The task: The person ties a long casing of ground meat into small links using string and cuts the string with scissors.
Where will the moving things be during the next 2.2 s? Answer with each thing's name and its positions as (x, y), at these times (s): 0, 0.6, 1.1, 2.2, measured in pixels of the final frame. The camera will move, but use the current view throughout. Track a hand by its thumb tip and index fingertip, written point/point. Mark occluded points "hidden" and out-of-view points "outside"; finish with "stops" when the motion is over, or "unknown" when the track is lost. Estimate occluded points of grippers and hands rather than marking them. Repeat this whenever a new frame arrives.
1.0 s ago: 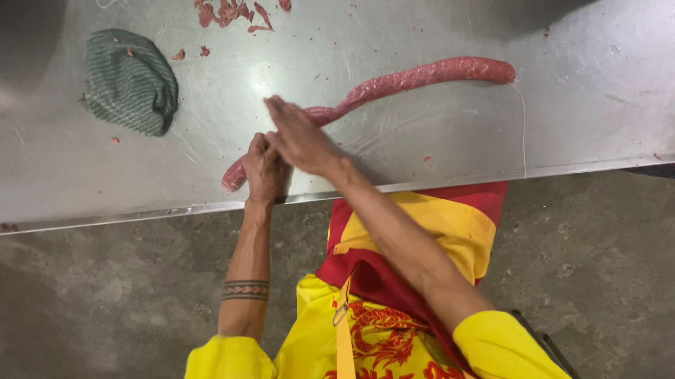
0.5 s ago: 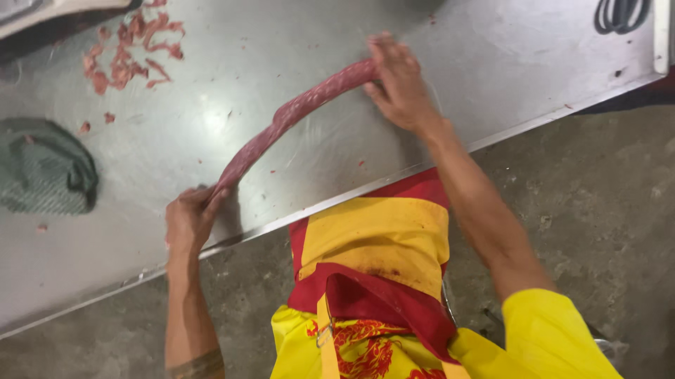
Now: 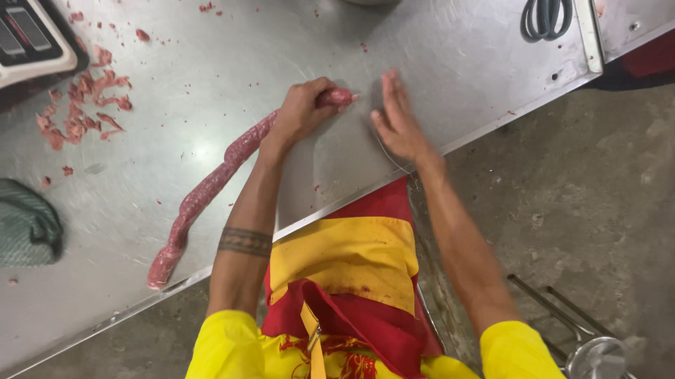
thin white string: (392, 161) (460, 155) (428, 146) (388, 130)
left hand: (339, 109)/(340, 89) (351, 111)/(353, 72) (344, 97)/(342, 75) (321, 120)/(320, 80)
right hand: (378, 106)/(392, 66) (581, 243)/(599, 231) (349, 138)/(352, 92) (400, 112)/(416, 79)

